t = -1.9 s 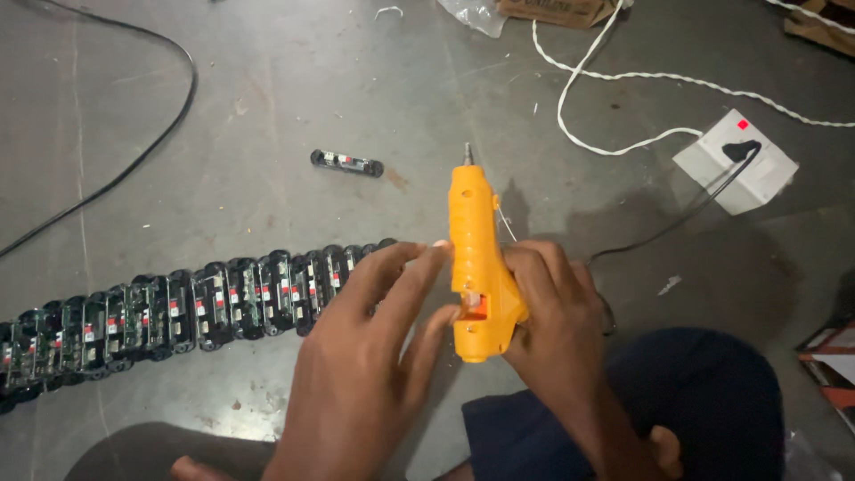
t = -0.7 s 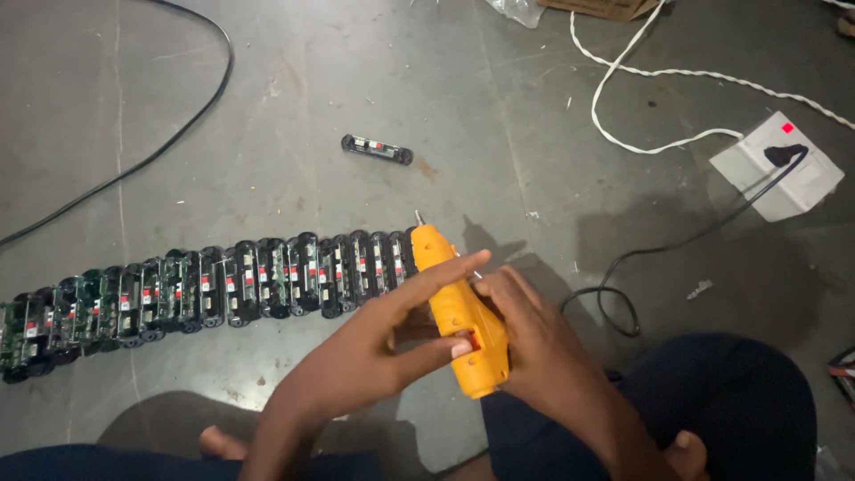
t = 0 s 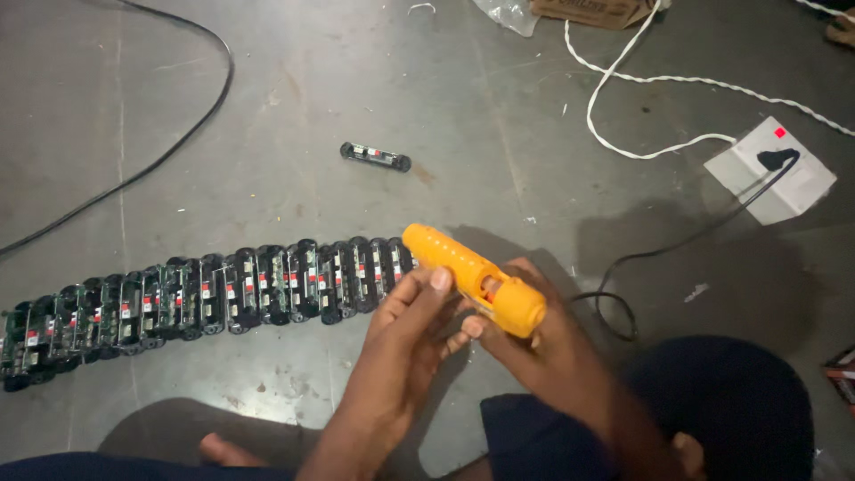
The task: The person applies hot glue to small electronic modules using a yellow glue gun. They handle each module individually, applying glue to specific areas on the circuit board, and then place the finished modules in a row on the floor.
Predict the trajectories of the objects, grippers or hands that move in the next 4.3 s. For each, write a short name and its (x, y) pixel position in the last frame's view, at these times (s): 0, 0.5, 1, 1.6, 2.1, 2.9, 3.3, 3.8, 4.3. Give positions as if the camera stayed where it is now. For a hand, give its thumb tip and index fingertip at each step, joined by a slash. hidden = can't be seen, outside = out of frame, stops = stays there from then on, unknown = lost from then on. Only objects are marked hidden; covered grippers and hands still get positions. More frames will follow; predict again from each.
yellow hot glue gun: (474, 278) (463, 267) (471, 268) (487, 268) (524, 245) (562, 176) (519, 195) (451, 251) (453, 242)
black module with green circuit board: (375, 156) (375, 156) (375, 156) (375, 156) (375, 156) (378, 151) (398, 205) (409, 226) (412, 220)
left hand: (436, 280)/(455, 274) (432, 279)/(444, 273) (456, 287)/(460, 270) (480, 292)/(476, 271) (500, 310)/(493, 288) (347, 158)/(349, 145) (365, 217)/(364, 212) (418, 247)/(408, 219) (453, 262)/(411, 229)
right hand: (470, 326)/(476, 286) (486, 301)/(539, 247) (485, 296)/(499, 239) (502, 292)/(520, 236) (526, 271)/(557, 208) (561, 204)/(591, 146) (526, 218)/(544, 156) (476, 261)/(451, 211) (476, 253)/(459, 203)

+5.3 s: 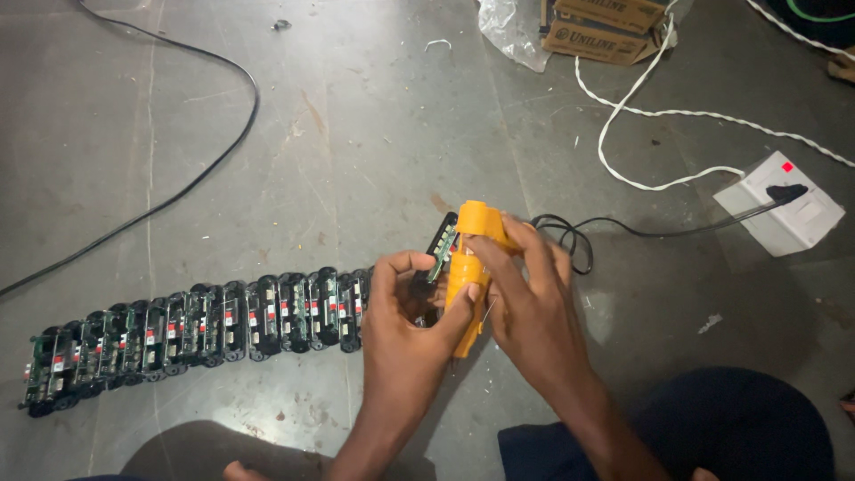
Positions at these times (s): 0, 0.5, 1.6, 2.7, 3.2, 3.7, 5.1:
yellow hot glue gun: (472, 274) (508, 255) (565, 217) (574, 219) (573, 216) (571, 218) (582, 214)
black module with green circuit board: (440, 251) (425, 243) (482, 299) (485, 298) (488, 300) (490, 304) (502, 315)
left hand: (472, 290)/(431, 261) (408, 261)/(415, 259) (503, 329)/(445, 238) (503, 329)/(449, 239) (505, 334)/(455, 239) (508, 339)/(459, 242) (515, 355)/(476, 248)
right hand: (495, 287)/(471, 240) (522, 271)/(526, 219) (570, 232)/(590, 199) (586, 239)/(597, 204) (583, 235)/(596, 205) (578, 236)/(594, 207) (593, 233)/(605, 203)

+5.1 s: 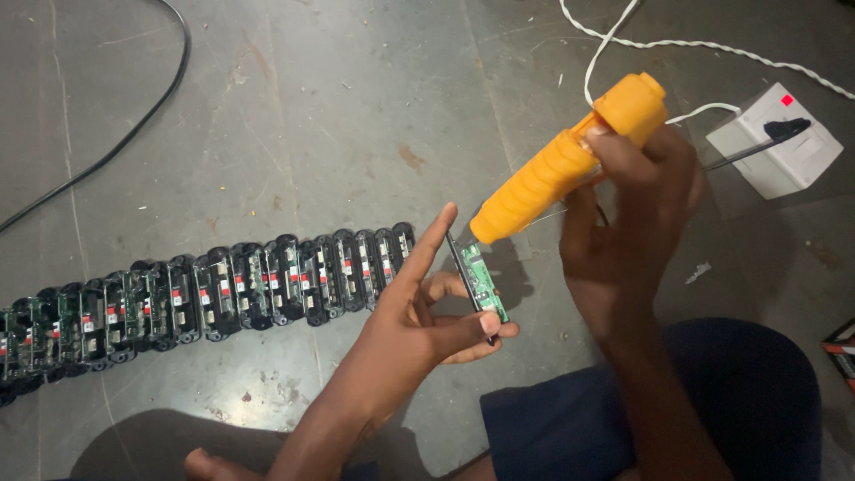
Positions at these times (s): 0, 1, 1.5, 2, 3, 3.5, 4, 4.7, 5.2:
yellow hot glue gun: (568, 160) (562, 166) (560, 171) (560, 173) (567, 166) (570, 162) (666, 140) (569, 163) (570, 162)
left hand: (492, 323)/(449, 205) (487, 312)/(438, 204) (485, 308)/(434, 204) (480, 305)/(428, 201) (485, 319)/(446, 204) (491, 331)/(454, 212) (477, 309)/(441, 209) (486, 311)/(452, 218) (485, 312)/(453, 216)
right hand: (579, 182)/(596, 146) (580, 184)/(587, 147) (574, 184)/(584, 153) (572, 188)/(582, 157) (584, 186)/(592, 150) (587, 177)/(595, 149) (650, 176)/(697, 126) (573, 183)/(597, 149) (581, 182)/(597, 150)

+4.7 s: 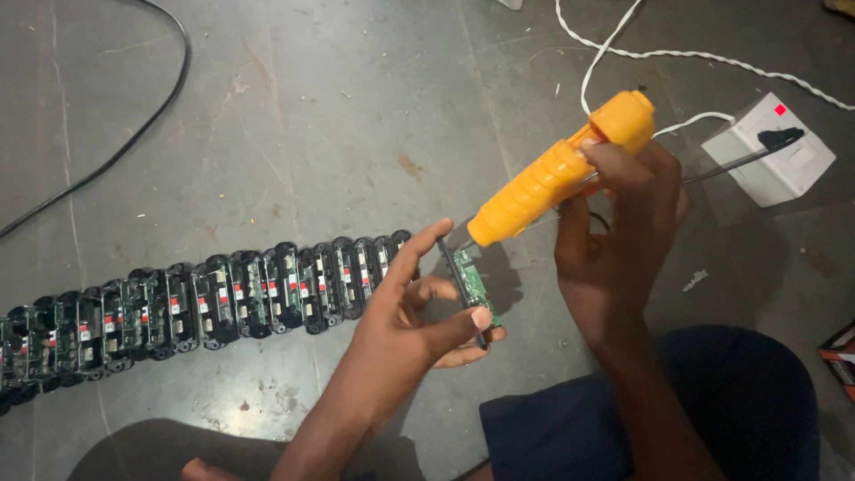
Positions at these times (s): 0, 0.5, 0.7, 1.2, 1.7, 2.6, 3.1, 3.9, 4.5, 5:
yellow hot glue gun: (562, 170) (563, 169) (571, 167) (563, 169) (565, 168) (679, 144) (557, 179) (555, 183) (545, 187) (567, 180)
black module with green circuit board: (469, 290) (469, 289) (469, 290) (470, 290) (469, 291) (409, 247) (407, 244) (411, 246) stops
left hand: (482, 315)/(448, 223) (481, 316)/(449, 222) (484, 317)/(451, 222) (485, 317)/(452, 222) (480, 317)/(448, 222) (399, 246)/(366, 182) (402, 243)/(391, 209) (401, 245)/(397, 222) stops
right hand: (566, 189)/(589, 156) (574, 188)/(589, 156) (581, 184)/(596, 153) (578, 188)/(588, 157) (577, 186)/(589, 158) (643, 159)/(721, 129) (564, 199)/(588, 163) (564, 204)/(585, 169) (561, 204)/(576, 173) (574, 199)/(597, 168)

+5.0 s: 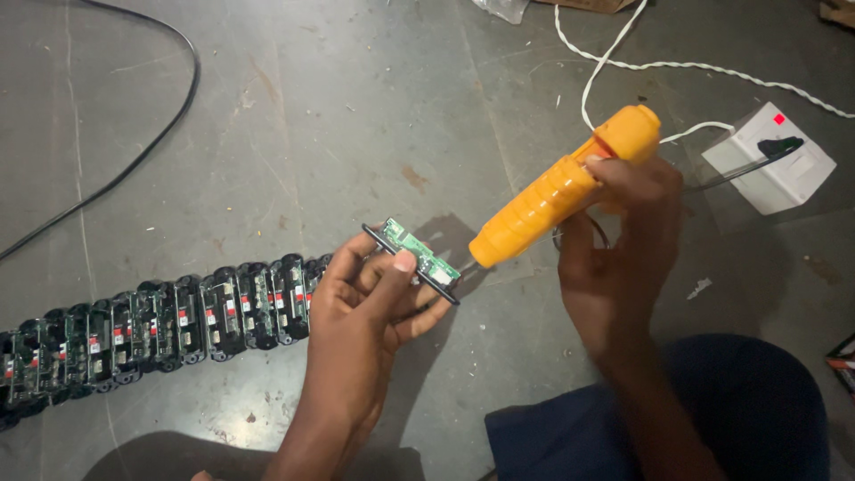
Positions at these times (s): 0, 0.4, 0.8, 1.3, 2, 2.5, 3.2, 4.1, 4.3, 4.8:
yellow hot glue gun: (568, 187) (558, 188) (605, 171) (547, 193) (540, 194) (549, 191) (550, 192) (558, 189) (558, 188) (659, 162)
black module with green circuit board: (415, 259) (411, 256) (411, 260) (421, 264) (433, 268) (433, 269) (422, 264) (430, 266) (431, 267) (420, 262)
left hand: (406, 257)/(400, 234) (403, 256)/(396, 231) (396, 257)/(371, 202) (401, 255)/(379, 201) (423, 258)/(403, 209) (423, 259)/(404, 207) (396, 252)/(389, 221) (400, 252)/(397, 231) (403, 253)/(398, 226) (399, 253)/(390, 213)
right hand: (576, 205)/(597, 175) (571, 207)/(589, 173) (589, 183)/(643, 151) (547, 210)/(580, 170) (546, 212)/(567, 176) (560, 210)/(574, 177) (557, 207)/(578, 176) (563, 212)/(585, 180) (562, 205)/(585, 175) (624, 171)/(699, 149)

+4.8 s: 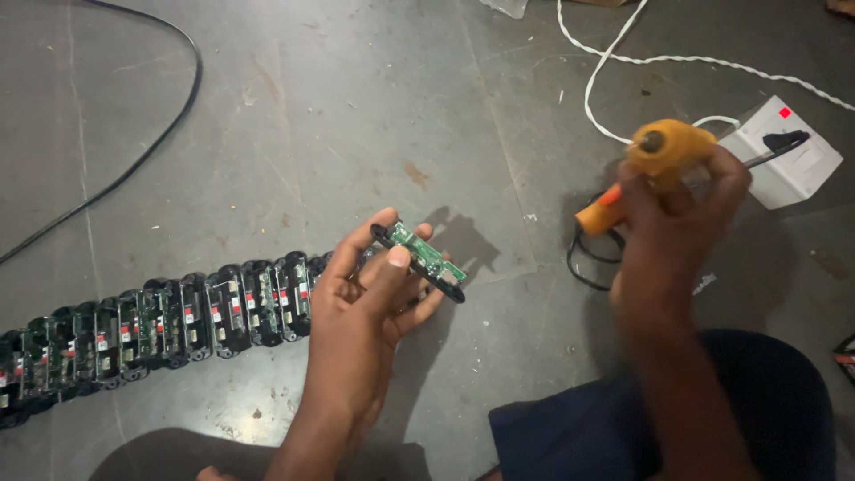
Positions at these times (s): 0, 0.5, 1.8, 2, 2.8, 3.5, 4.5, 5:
yellow hot glue gun: (660, 158) (644, 154) (564, 181) (582, 175) (599, 147) (599, 152) (605, 155) (584, 162)
black module with green circuit board: (421, 261) (413, 252) (448, 275) (424, 263) (477, 300) (486, 302) (447, 280) (414, 246)
left hand: (400, 251)/(390, 211) (385, 259)/(382, 216) (418, 262)/(410, 213) (386, 258)/(383, 245) (467, 350)/(450, 308) (489, 332)/(476, 314) (446, 290)/(430, 271) (392, 236)/(378, 205)
right hand: (625, 168)/(701, 145) (603, 177)/(673, 145) (558, 207)/(602, 159) (569, 206)/(618, 154) (581, 182)/(643, 138) (580, 184)/(640, 142) (588, 187)/(650, 144) (577, 196)/(626, 149)

